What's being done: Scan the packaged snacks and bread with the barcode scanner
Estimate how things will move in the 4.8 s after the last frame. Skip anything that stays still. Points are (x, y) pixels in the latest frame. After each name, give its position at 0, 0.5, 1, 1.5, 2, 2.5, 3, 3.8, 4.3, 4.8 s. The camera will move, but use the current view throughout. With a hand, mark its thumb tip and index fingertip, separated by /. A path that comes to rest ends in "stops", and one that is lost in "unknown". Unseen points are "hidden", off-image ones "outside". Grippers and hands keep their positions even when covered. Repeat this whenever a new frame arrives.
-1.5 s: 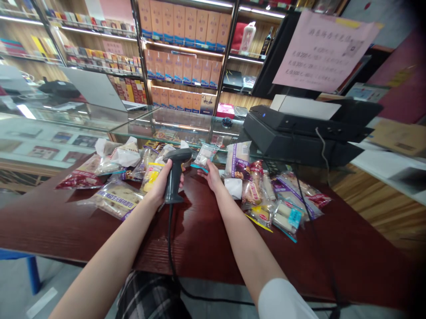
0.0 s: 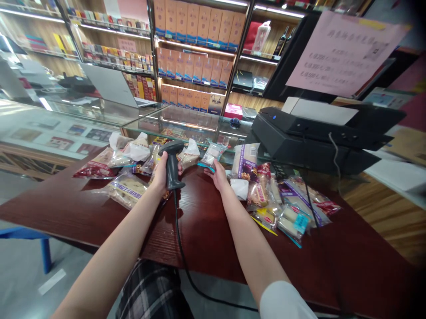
black barcode scanner: (172, 163) (164, 157) (168, 164) (171, 165) (168, 166) (172, 167) (173, 165) (178, 170) (186, 175) (173, 164)
small clear snack packet with teal edges: (212, 157) (203, 157) (193, 169) (195, 184) (208, 180) stops
small yellow snack packet: hidden hidden hidden hidden hidden (187, 183) (203, 176) (223, 169) (220, 168) (221, 164)
left hand: (165, 150)/(178, 161) (155, 145)/(170, 156) (160, 150)/(173, 159) (166, 152)/(179, 163) (166, 154)/(173, 164) (169, 154)/(180, 164) (169, 151)/(181, 163) (177, 156)/(189, 170) (187, 160)/(195, 176) (170, 149)/(181, 164)
right hand: (215, 159)/(212, 161) (207, 162)/(206, 164) (205, 173)/(207, 169) (207, 184)/(206, 172) (190, 193)/(184, 177) (192, 183)/(192, 174) (207, 179)/(207, 166) (225, 167)/(221, 163) (223, 169)/(220, 159) (220, 174)/(219, 161)

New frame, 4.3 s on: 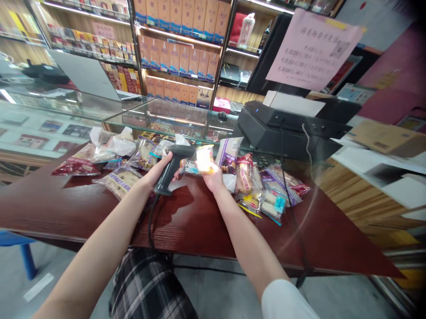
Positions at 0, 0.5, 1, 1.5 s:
black barcode scanner: (172, 166) (160, 157) (151, 156) (150, 155)
small yellow snack packet: (206, 159) (206, 155) (216, 171) (205, 168)
left hand: (173, 152)/(181, 167) (155, 142)/(167, 156) (144, 141)/(157, 152) (144, 140)/(157, 151)
right hand: (208, 160)/(206, 151) (206, 165)/(205, 152) (193, 176)/(197, 167) (183, 166)/(184, 158)

